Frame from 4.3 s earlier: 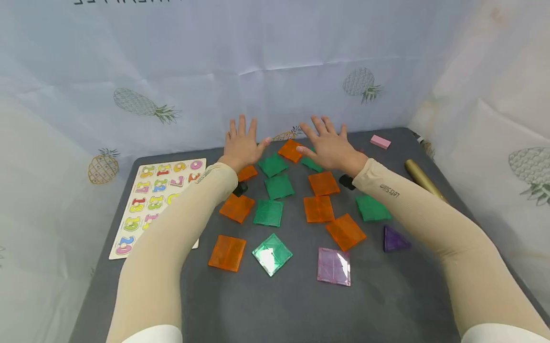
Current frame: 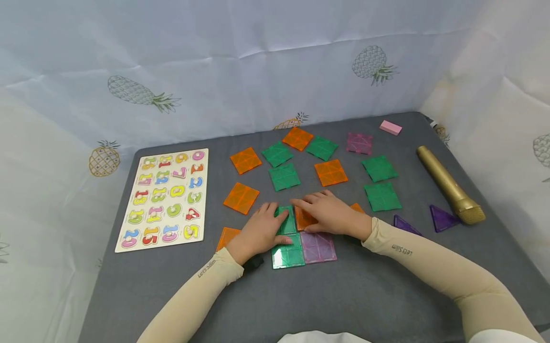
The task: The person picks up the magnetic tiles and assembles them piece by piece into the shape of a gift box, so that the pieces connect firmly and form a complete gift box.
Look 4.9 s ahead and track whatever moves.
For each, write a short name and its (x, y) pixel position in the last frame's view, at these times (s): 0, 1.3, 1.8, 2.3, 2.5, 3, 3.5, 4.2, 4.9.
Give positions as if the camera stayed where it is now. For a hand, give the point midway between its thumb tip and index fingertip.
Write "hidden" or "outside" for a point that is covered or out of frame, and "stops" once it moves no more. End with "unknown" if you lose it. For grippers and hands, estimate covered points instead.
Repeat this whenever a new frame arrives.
orange square magnetic tile: (229, 240) (237, 245) (253, 231) (257, 226) (256, 225) (256, 222) stops
orange square magnetic tile: (357, 210) (356, 221) (345, 211) (342, 212) (341, 211) (340, 209) (339, 207) stops
left hand: (290, 228) (241, 249) (258, 234) (263, 229) (263, 229) (263, 226) (261, 223) (259, 218) (249, 184)
right hand: (297, 217) (353, 229) (338, 217) (332, 218) (332, 217) (330, 214) (330, 210) (325, 169) (327, 168)

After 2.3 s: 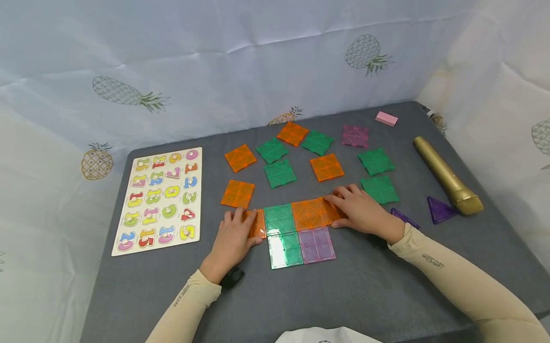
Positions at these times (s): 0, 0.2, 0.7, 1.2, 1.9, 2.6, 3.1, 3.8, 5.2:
orange square magnetic tile: (327, 168) (327, 168) (327, 168) (327, 168) (325, 167) (324, 168) (342, 213) (351, 232) hidden
orange square magnetic tile: (238, 193) (238, 193) (238, 193) (238, 193) (238, 193) (239, 190) (242, 188) (241, 188) (253, 241)
left hand: (259, 228) (259, 227) (258, 224) (257, 221) (255, 217) (244, 182) (246, 181) (246, 183) (258, 244)
right hand: (328, 214) (328, 213) (326, 210) (326, 206) (321, 165) (321, 164) (341, 212) (354, 238) unknown

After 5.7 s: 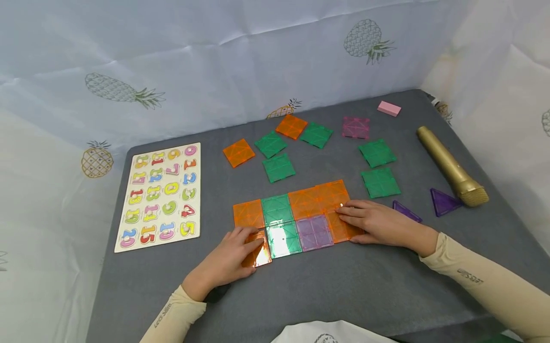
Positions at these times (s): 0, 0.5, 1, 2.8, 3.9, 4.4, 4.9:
orange square magnetic tile: (255, 249) (253, 246) (251, 238) stops
green square magnetic tile: (278, 168) (278, 168) (278, 168) (282, 166) (270, 174) stops
green square magnetic tile: (377, 152) (377, 152) (377, 152) (376, 152) (370, 151) (369, 150) (314, 160)
left hand: (261, 257) (261, 251) (258, 244) (281, 171) (270, 176) (271, 182) (272, 185)
right hand: (346, 230) (345, 229) (341, 224) (373, 153) (371, 150) (370, 149) (315, 165)

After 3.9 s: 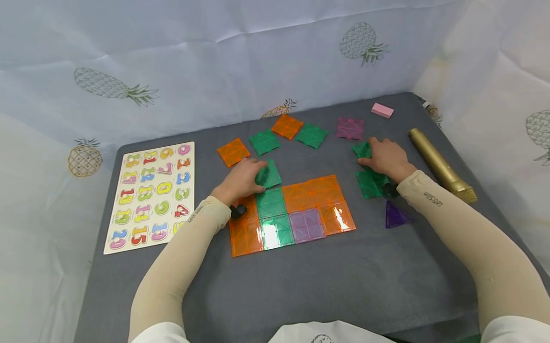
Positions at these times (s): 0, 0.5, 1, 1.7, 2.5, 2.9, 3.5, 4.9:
green square magnetic tile: (277, 232) (277, 232) (277, 232) (277, 232) (277, 232) (276, 222) (278, 218) (278, 218)
purple square magnetic tile: (307, 226) (307, 226) (307, 226) (307, 226) (307, 226) (305, 218) (305, 212) (305, 212)
green square magnetic tile: (271, 203) (271, 203) (271, 203) (271, 203) (271, 203) (272, 194) stops
orange square magnetic tile: (298, 197) (298, 197) (298, 197) (298, 197) (298, 197) (298, 190) (298, 186) (298, 186)
orange square magnetic tile: (245, 211) (245, 211) (245, 211) (245, 211) (245, 211) (247, 204) (244, 196) (244, 196)
orange square magnetic tile: (337, 218) (337, 218) (337, 218) (337, 218) (337, 218) (336, 211) (335, 206) (335, 206)
orange square magnetic tile: (247, 239) (247, 239) (247, 239) (247, 239) (247, 239) (247, 230) (247, 224) (247, 224)
green square magnetic tile: (366, 152) (365, 151) (311, 160) (291, 172) (291, 173) (291, 166) (293, 162) (293, 162)
orange square magnetic tile: (234, 152) (234, 152) (234, 152) (234, 152) (234, 152) (234, 152) (232, 150) (269, 224)
green square magnetic tile: (311, 135) (311, 135) (311, 135) (311, 135) (311, 135) (311, 135) (310, 135) (310, 211)
left hand: (267, 176) (268, 182) (268, 185) stops
right hand: (367, 150) (366, 150) (312, 165) (291, 176) (289, 186) (289, 179) (303, 146) (316, 214)

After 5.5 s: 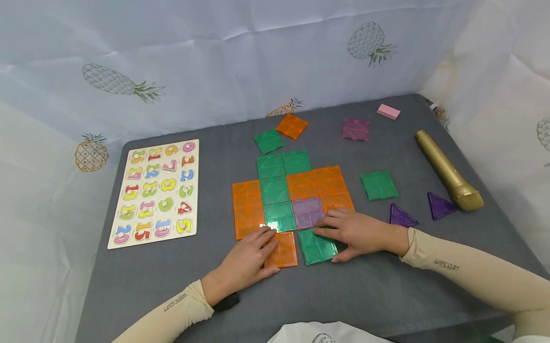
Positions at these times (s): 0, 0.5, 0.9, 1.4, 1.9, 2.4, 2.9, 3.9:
orange square magnetic tile: (247, 195) (247, 195) (247, 195) (247, 195) (246, 193) (250, 188) (255, 185) hidden
orange square magnetic tile: (249, 223) (249, 223) (249, 223) (251, 222) (250, 222) (253, 216) (261, 213) hidden
left hand: (279, 257) (285, 258) (270, 234) (246, 216) (236, 207) (251, 209) (266, 210) unknown
right hand: (323, 250) (318, 251) (316, 250) (298, 217) (293, 166) (295, 165) (292, 165) (293, 171)

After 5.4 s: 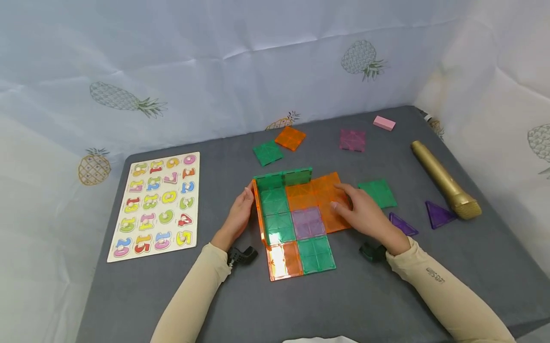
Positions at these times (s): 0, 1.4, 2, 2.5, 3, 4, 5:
green square magnetic tile: (280, 228) (280, 228) (280, 228) (280, 228) (280, 228) (279, 223) (276, 217)
purple square magnetic tile: (308, 223) (308, 223) (308, 223) (308, 223) (308, 223) (308, 219) (305, 211)
orange square magnetic tile: (327, 189) (317, 183) (317, 183) (317, 183) (317, 183) (317, 182) (314, 176)
orange square magnetic tile: (337, 214) (326, 208) (326, 208) (326, 208) (326, 208) (325, 207) (322, 200)
orange square magnetic tile: (262, 225) (262, 225) (262, 225) (262, 225) (262, 225) (261, 220) (259, 213)
orange square magnetic tile: (284, 261) (284, 261) (285, 259) (284, 258) (283, 253) (280, 239) (278, 231)
green square magnetic tile: (316, 254) (316, 254) (316, 253) (316, 253) (318, 247) (314, 233) (312, 225)
left hand: (251, 182) (261, 237) (268, 256) (267, 255) (263, 245) (265, 227) (265, 220)
right hand: (334, 195) (328, 243) (326, 249) (325, 250) (333, 236) (330, 219) (325, 209)

